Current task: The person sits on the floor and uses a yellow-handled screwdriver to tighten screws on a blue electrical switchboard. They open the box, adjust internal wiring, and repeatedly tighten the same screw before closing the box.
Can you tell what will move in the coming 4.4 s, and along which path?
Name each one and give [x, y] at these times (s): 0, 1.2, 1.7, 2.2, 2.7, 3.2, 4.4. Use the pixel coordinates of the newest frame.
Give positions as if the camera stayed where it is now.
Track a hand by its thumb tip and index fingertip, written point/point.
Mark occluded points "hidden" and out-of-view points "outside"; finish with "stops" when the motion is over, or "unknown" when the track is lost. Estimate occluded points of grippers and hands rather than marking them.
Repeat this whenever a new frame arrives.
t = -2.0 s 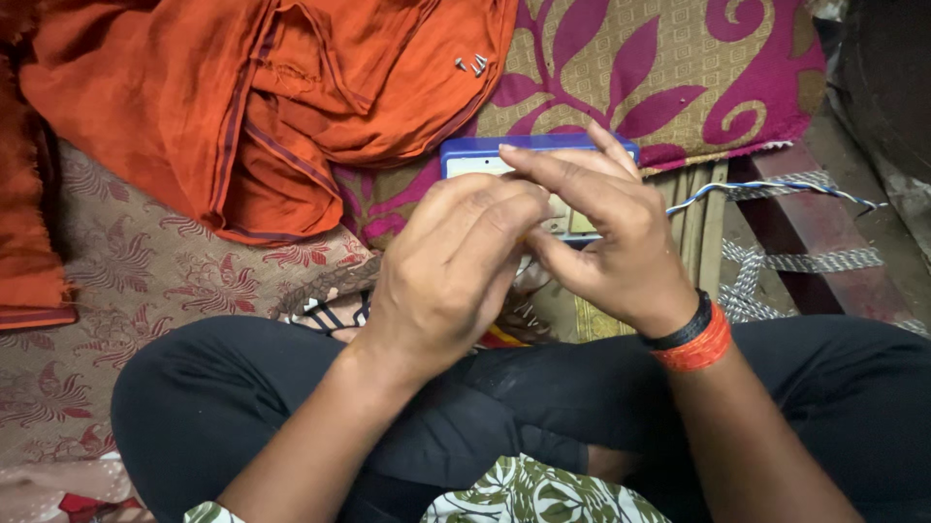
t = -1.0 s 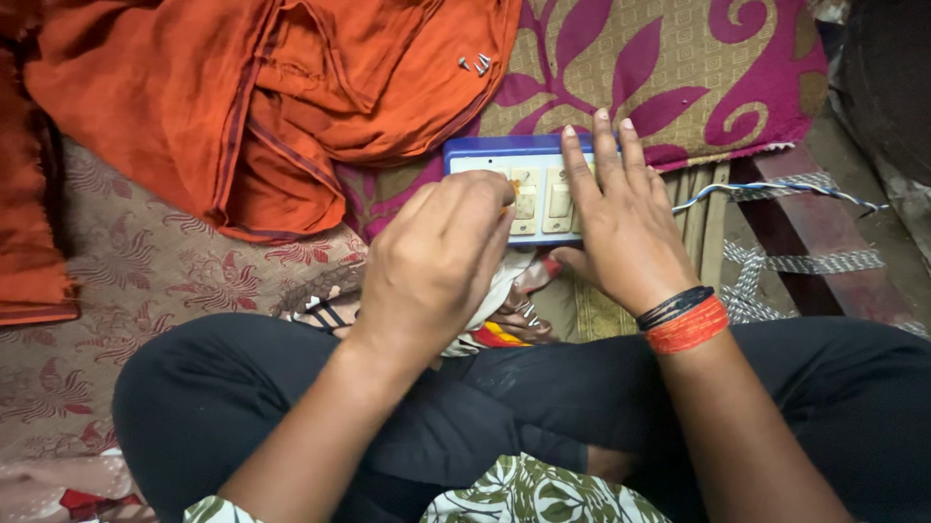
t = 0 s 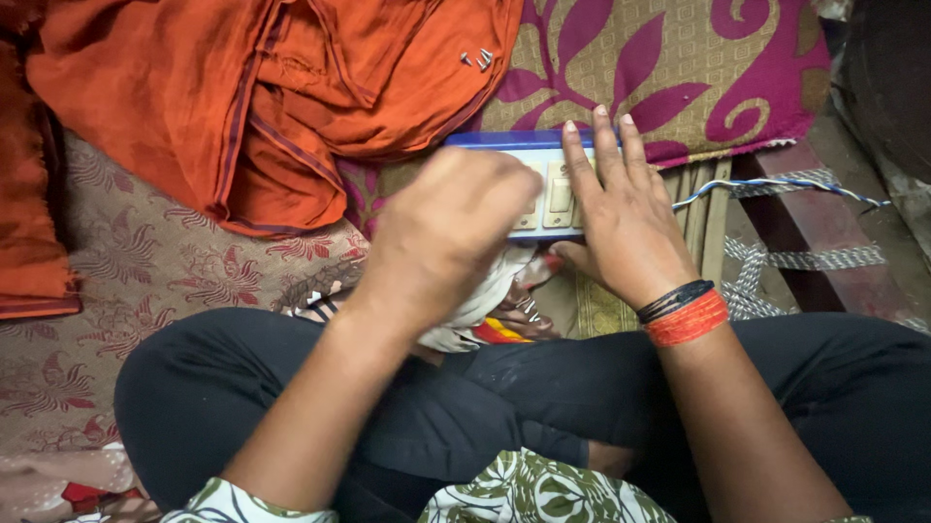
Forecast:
yellow-handled screwdriver: hidden [502, 186] [523, 192] [544, 198] [566, 203] [536, 196] [524, 191]
left hand: [507, 215]/[527, 188] [498, 196]/[491, 177] [529, 233]/[540, 199] [538, 234]/[550, 185] [548, 213]/[548, 190] [574, 228]/[523, 165] [565, 199]/[503, 172]
right hand: [560, 252]/[571, 123] [555, 252]/[572, 124] [556, 249]/[572, 121] [554, 192]/[549, 125] [553, 207]/[550, 120] [540, 212]/[569, 126] [542, 196]/[557, 121]

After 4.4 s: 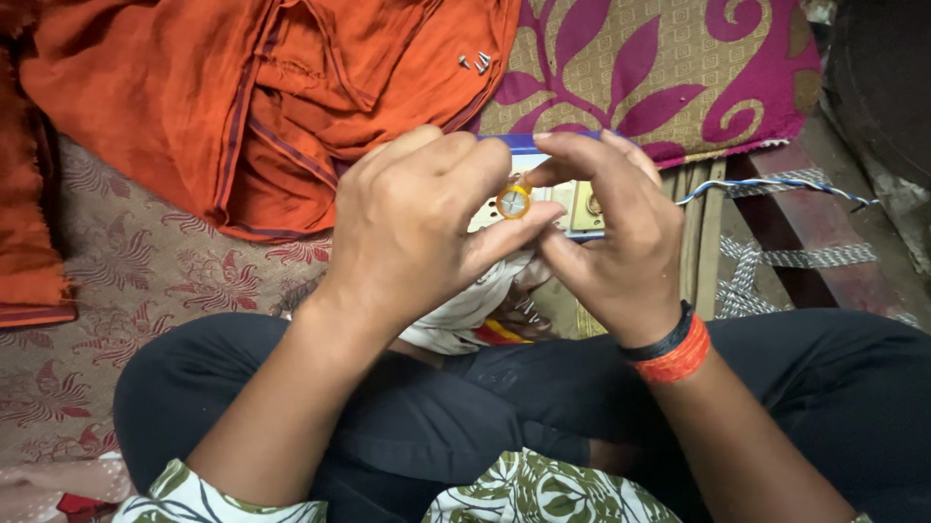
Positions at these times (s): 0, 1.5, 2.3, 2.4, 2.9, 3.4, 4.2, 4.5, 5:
yellow-handled screwdriver: [515, 199] [521, 200] [518, 201] [515, 201] [530, 214] [528, 199] [522, 195] [528, 190] [528, 187]
left hand: [555, 206]/[493, 182] [566, 211]/[517, 183] [562, 215]/[499, 190] [561, 221]/[490, 187] [581, 233]/[529, 184] [551, 218]/[521, 181] [561, 215]/[495, 185] [543, 217]/[532, 171] [551, 213]/[537, 170]
right hand: [534, 204]/[546, 130] [527, 223]/[560, 131] [537, 207]/[537, 170] [534, 207]/[539, 172] [538, 225]/[551, 177] [534, 222]/[555, 146] [543, 213]/[534, 166] [534, 214]/[570, 134] [548, 210]/[572, 137]

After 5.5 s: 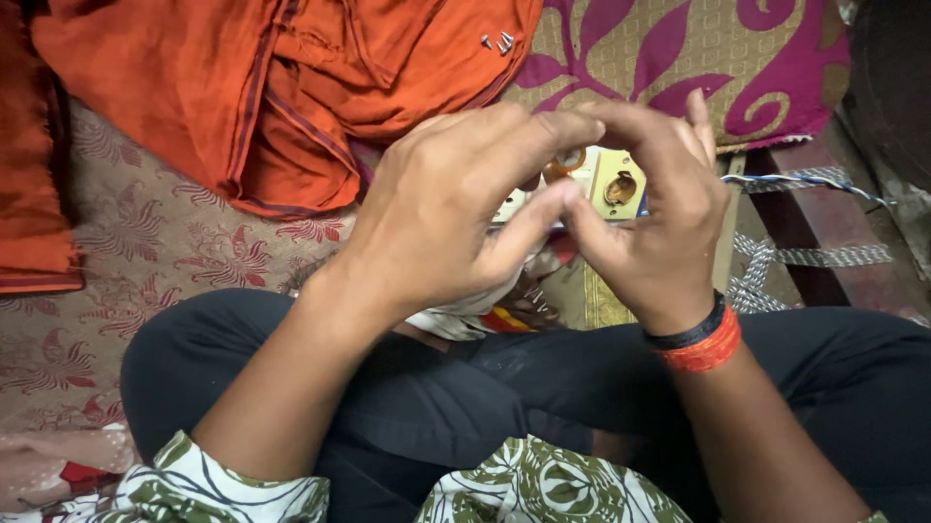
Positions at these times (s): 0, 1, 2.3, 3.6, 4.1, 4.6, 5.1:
yellow-handled screwdriver: [566, 160] [558, 177] [543, 156] [598, 183] [589, 188] [564, 213] [528, 123]
blue and white switchboard: [567, 173] [567, 173] [568, 178] [561, 176] [565, 177] [559, 174] [561, 121]
left hand: [571, 195]/[568, 135] [575, 217]/[577, 147] [549, 171]/[537, 138] [622, 255]/[626, 202] [619, 207]/[569, 175] [594, 213]/[578, 179] [547, 127]/[538, 82]
right hand: [566, 183]/[590, 123] [562, 190]/[583, 145] [612, 248]/[640, 124] [613, 251]/[632, 118] [606, 225]/[601, 138] [586, 223]/[629, 103] [564, 202]/[655, 83]

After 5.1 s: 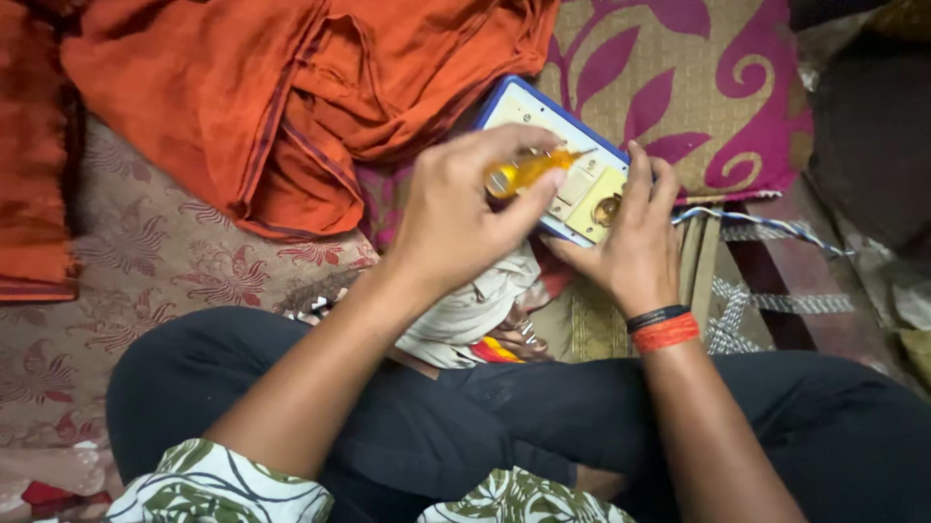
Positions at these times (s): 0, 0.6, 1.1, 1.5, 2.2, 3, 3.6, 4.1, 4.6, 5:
yellow-handled screwdriver: [535, 167] [553, 205] [553, 206] [556, 208] [576, 220] [598, 226] [596, 246] [611, 235] stops
blue and white switchboard: [557, 167] [545, 165] [546, 165] [546, 166] [538, 191] [558, 268] [534, 281] stops
left hand: [552, 172]/[546, 134] [568, 209]/[567, 176] [571, 209]/[566, 180] [572, 210]/[570, 178] [588, 226]/[564, 201] [607, 237]/[584, 211] [609, 263]/[616, 220] [621, 248]/[606, 213] [618, 249]/[605, 218] [615, 255]/[606, 219]
right hand: [555, 239]/[639, 142] [558, 234]/[637, 145] [559, 236]/[639, 145] [558, 232]/[638, 145] [574, 244]/[626, 162] [612, 302]/[633, 200] [613, 248]/[617, 221] [619, 239]/[645, 218] [597, 244]/[623, 209] [597, 252]/[617, 206]

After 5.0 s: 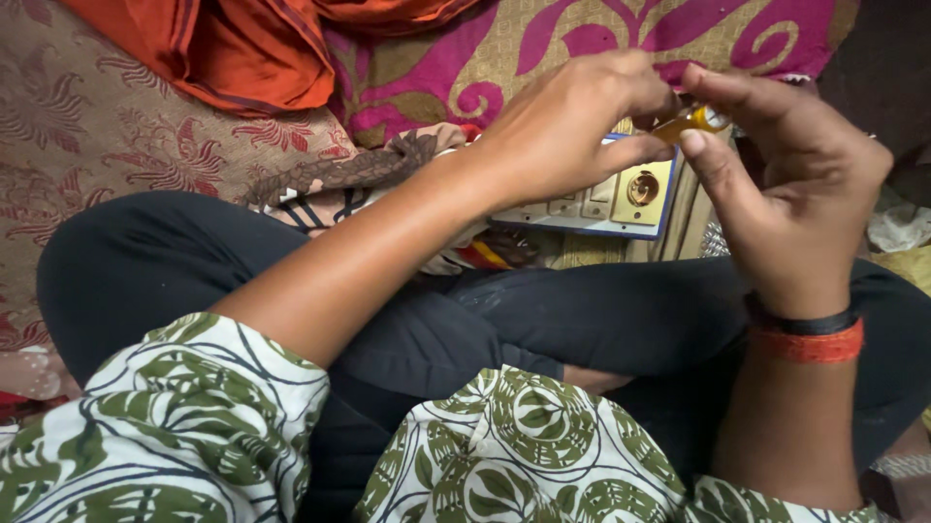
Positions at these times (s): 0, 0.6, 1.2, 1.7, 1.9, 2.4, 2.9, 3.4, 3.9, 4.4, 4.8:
yellow-handled screwdriver: [679, 126] [679, 126] [669, 130] [682, 117] [671, 121] [660, 131] [655, 132] [661, 125] [661, 133] [667, 143] [670, 138]
left hand: [672, 151]/[666, 110] [677, 151]/[664, 106] [685, 149]/[665, 114] [680, 141]/[662, 104] [678, 149]/[668, 100] [682, 156]/[666, 106] [680, 154]/[655, 111] [681, 143]/[650, 102] [664, 154]/[647, 111] [663, 168]/[660, 129] [656, 163]/[647, 126]
right hand: [686, 130]/[718, 74] [675, 142]/[721, 76] [683, 126]/[719, 87] [682, 121]/[730, 82] [701, 113]/[724, 88] [696, 116]/[717, 90] [684, 115]/[697, 97] [695, 117]/[715, 87] [685, 132]/[737, 58] [671, 147]/[715, 77] [669, 145]/[712, 88]

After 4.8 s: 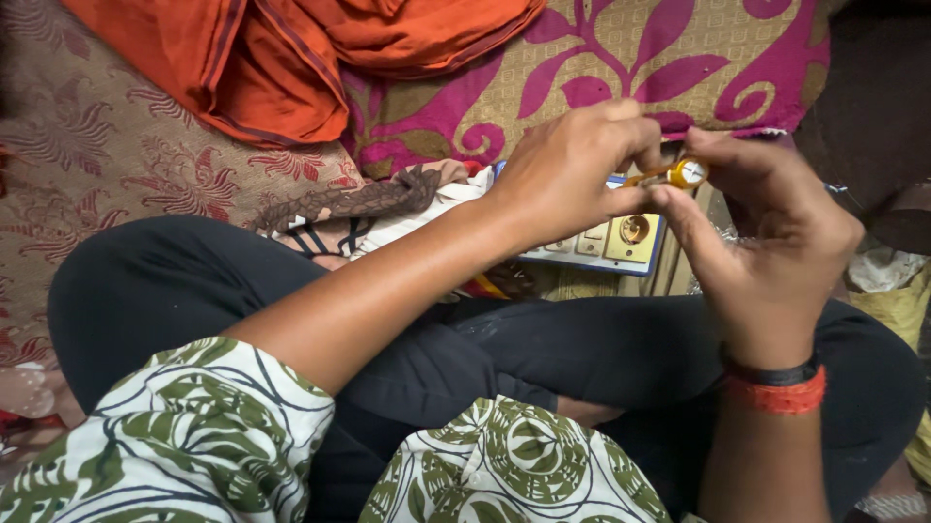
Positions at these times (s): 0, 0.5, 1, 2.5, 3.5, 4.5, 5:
left hand: [651, 197]/[644, 162] [656, 198]/[649, 164] [650, 188]/[644, 155] [660, 192]/[638, 155] [661, 197]/[641, 158] [663, 190]/[648, 144] [661, 193]/[651, 159]
right hand: [664, 183]/[705, 134] [659, 177]/[691, 141] [659, 175]/[694, 141] [663, 177]/[689, 144] [657, 174]/[694, 133] [661, 173]/[702, 139] [653, 174]/[701, 131]

